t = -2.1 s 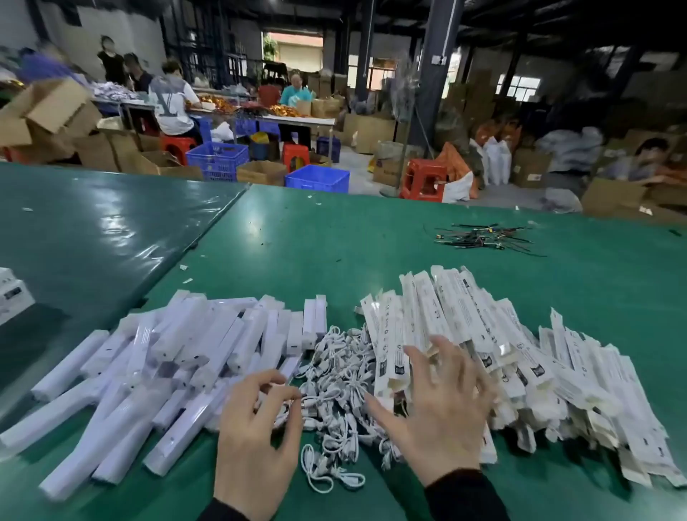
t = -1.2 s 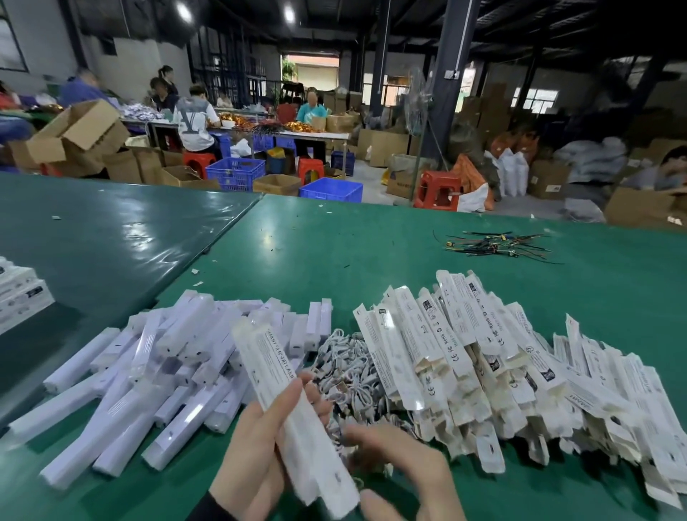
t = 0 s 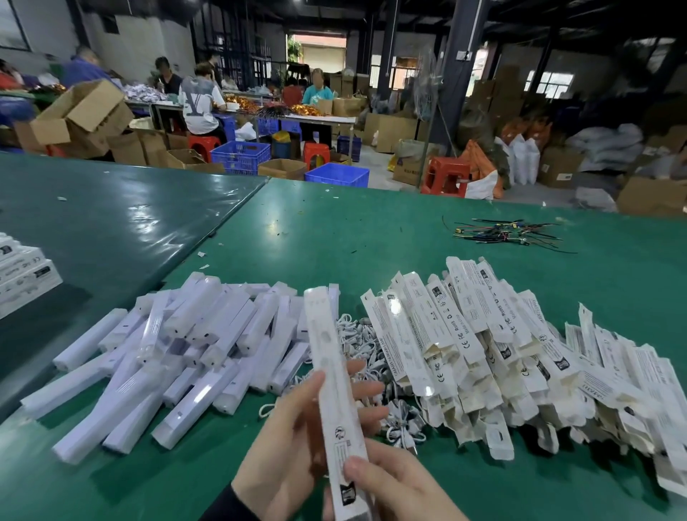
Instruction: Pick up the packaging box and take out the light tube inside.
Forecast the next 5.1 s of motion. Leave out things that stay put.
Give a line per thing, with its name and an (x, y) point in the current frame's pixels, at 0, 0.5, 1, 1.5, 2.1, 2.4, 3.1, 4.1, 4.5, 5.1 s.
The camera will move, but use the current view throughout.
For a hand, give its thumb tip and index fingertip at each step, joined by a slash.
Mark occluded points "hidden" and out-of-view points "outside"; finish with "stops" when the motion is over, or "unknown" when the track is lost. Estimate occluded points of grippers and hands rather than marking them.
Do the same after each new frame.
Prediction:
long white printed packaging box: (336, 406) (348, 420) (350, 430) (380, 467) (396, 482) (395, 492) (387, 499) (379, 489) (260, 442) (237, 439)
left hand: (333, 380)/(368, 372) (338, 394)/(359, 378) (358, 405)/(349, 366) (401, 453)/(384, 379) (391, 441)/(390, 389) (399, 455)/(405, 421) (399, 461)/(396, 426) (381, 430)/(397, 396) (243, 340)/(275, 342) (208, 332)/(245, 324)
right hand: (332, 477)/(309, 459) (354, 454)/(322, 489) (332, 459)/(329, 451) (386, 412)/(388, 387) (388, 422)/(390, 407) (409, 399)/(387, 396) (411, 401)/(383, 389) (388, 409)/(376, 397) (306, 380)/(293, 381) (270, 347)/(296, 348)

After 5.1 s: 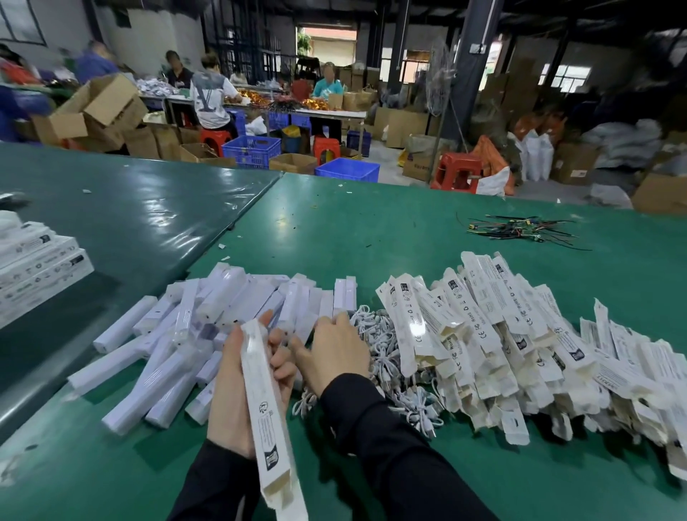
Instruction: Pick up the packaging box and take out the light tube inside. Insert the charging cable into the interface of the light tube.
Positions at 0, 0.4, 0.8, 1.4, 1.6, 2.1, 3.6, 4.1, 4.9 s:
long white printed packaging box: (268, 417) (293, 410) (323, 371) (386, 417) (382, 406) (383, 382) (388, 393) (387, 390) (333, 347)
white light tube: hidden (336, 314) (416, 410) (496, 364) (531, 355) (532, 364) (524, 379) (479, 374) hidden
left hand: (242, 317)/(275, 310) (238, 323)/(275, 322) (275, 337)/(271, 327) (367, 458)/(389, 401) (367, 449)/(385, 390) (378, 398)/(373, 368) (374, 404)/(376, 382) (373, 405)/(376, 379) (343, 364)/(343, 353)
right hand: (294, 334)/(317, 336) (334, 301)/(333, 319) (415, 433)/(403, 405) (509, 376)/(491, 359) (559, 364)/(532, 336) (530, 367)/(530, 351) (520, 383)/(519, 372) (487, 381)/(514, 353) (359, 470)/(370, 448)

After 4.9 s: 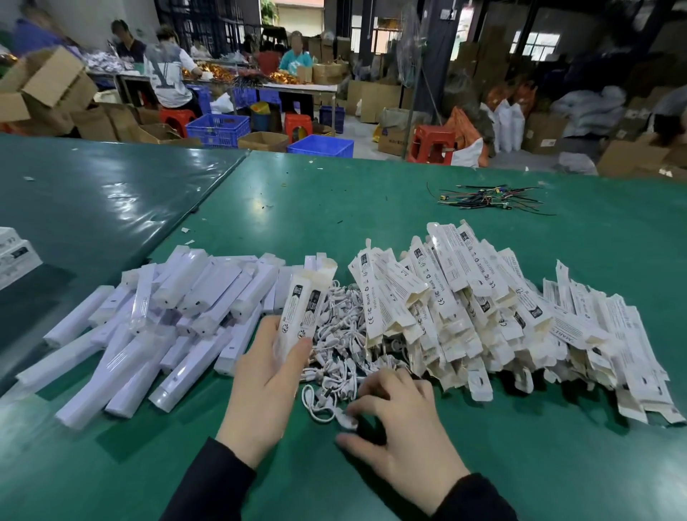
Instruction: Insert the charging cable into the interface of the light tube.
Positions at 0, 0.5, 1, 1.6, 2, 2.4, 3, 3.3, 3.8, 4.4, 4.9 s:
long white printed packaging box: (297, 322) (352, 357) (360, 367) (349, 360) (355, 381) (360, 394) (369, 404) (360, 388) (364, 394) (370, 431) (361, 436)
coiled white charging cable: (352, 417) (378, 393) (388, 408) (429, 354) (409, 349) (407, 364) hidden hidden hidden hidden hidden
left hand: (308, 338)/(308, 327) (372, 402)/(372, 368) (377, 419)/(378, 381) (378, 380)/(363, 338) (374, 400)/(371, 354) (375, 408)/(384, 364) (384, 425)/(396, 377) (374, 406)/(383, 358) (382, 402)/(397, 346) (393, 423)/(394, 347) (394, 399)/(386, 371)
right hand: (330, 438)/(341, 417) (377, 391)/(378, 389) (381, 407)/(375, 406) (448, 358)/(434, 344) (415, 357)/(417, 346) (413, 375)/(420, 362) (411, 396)/(418, 383) (404, 368)/(395, 355) (403, 376)/(394, 365) (401, 368)/(401, 360) (405, 357)/(401, 342)

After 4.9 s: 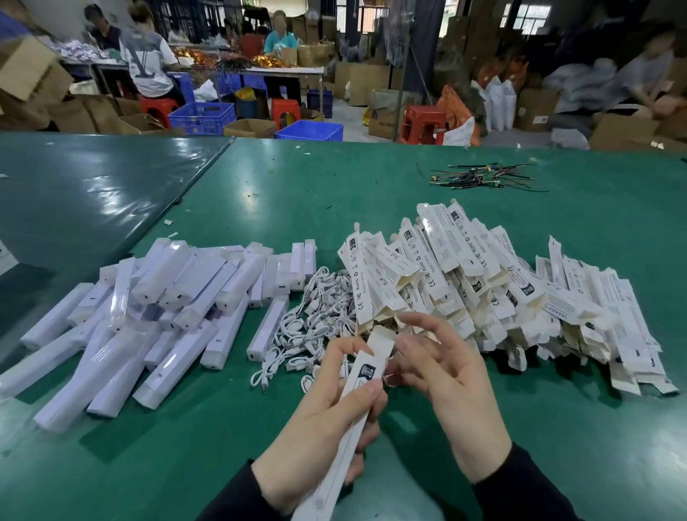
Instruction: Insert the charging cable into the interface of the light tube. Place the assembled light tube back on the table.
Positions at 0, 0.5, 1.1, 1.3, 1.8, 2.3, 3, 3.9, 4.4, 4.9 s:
long white printed packaging box: (349, 424) (344, 441) (342, 443) (341, 441) (338, 446) (435, 435) (605, 415) stops
long white printed packaging box: (360, 277) (360, 277) (360, 277) (360, 277) (360, 277) (360, 277) (360, 277) (309, 359) (328, 403) (351, 416)
left hand: (383, 385)/(376, 356) (378, 381)/(370, 359) (387, 404)/(386, 363) (383, 403)/(385, 363) (378, 415)/(379, 357) unknown
right hand: (394, 342)/(390, 326) (383, 365)/(367, 351) (374, 367)/(356, 356) (372, 374)/(354, 359) (385, 377)/(369, 364) unknown

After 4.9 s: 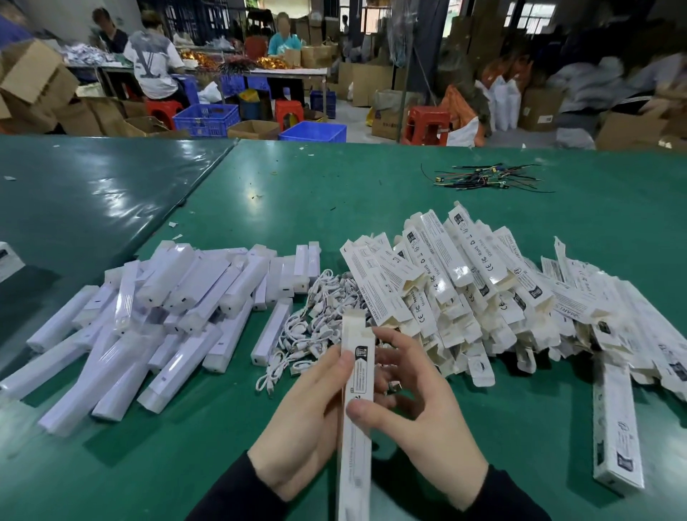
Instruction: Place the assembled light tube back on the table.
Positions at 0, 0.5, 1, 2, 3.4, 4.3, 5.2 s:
long white printed packaging box: (356, 424) (364, 441) (356, 451) (321, 440) (301, 345) (318, 353) (381, 449)
white light tube: hidden hidden hidden hidden (409, 361) (422, 372) hidden
left hand: (354, 356)/(384, 355) (370, 361)/(372, 346) (376, 376)/(385, 382) (341, 349)/(365, 345) (257, 318)/(265, 321) (267, 318)/(263, 310) (394, 477)/(407, 421)
right hand: (350, 412)/(370, 331) (361, 392)/(364, 353) (390, 350)/(362, 370) (382, 357)/(363, 351) (440, 365)/(394, 351) (394, 363)/(395, 366) (411, 349)/(377, 374)

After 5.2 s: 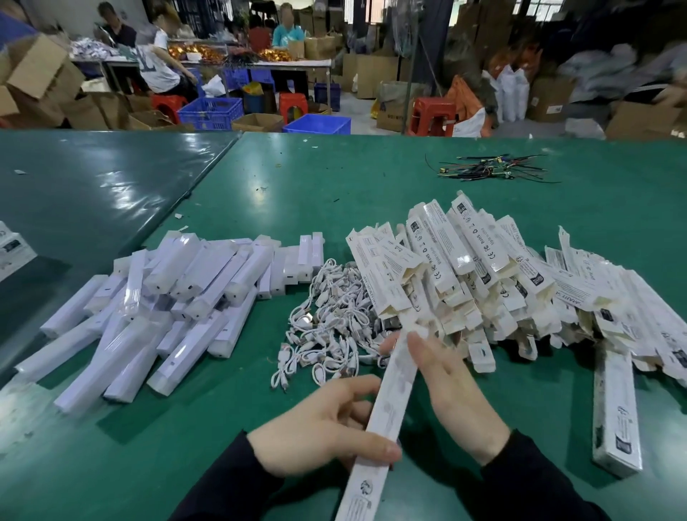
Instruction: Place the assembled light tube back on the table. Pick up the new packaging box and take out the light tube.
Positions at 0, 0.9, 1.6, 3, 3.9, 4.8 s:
long white printed packaging box: (382, 430) (317, 391) (312, 372) (330, 398) (327, 454) (331, 453)
coiled white charging cable: hidden (366, 349) (374, 358) (361, 356) (394, 371) hidden
left hand: (395, 456)/(408, 404) (332, 324)/(372, 364) (353, 359)/(343, 338) (351, 344)/(353, 336) (391, 422)/(404, 436) (376, 409)/(413, 414)
right hand: (412, 333)/(379, 359) (339, 396)/(338, 353) (387, 334)/(378, 324) (377, 357)/(360, 343) (394, 385)/(392, 358) (378, 383)/(372, 375)

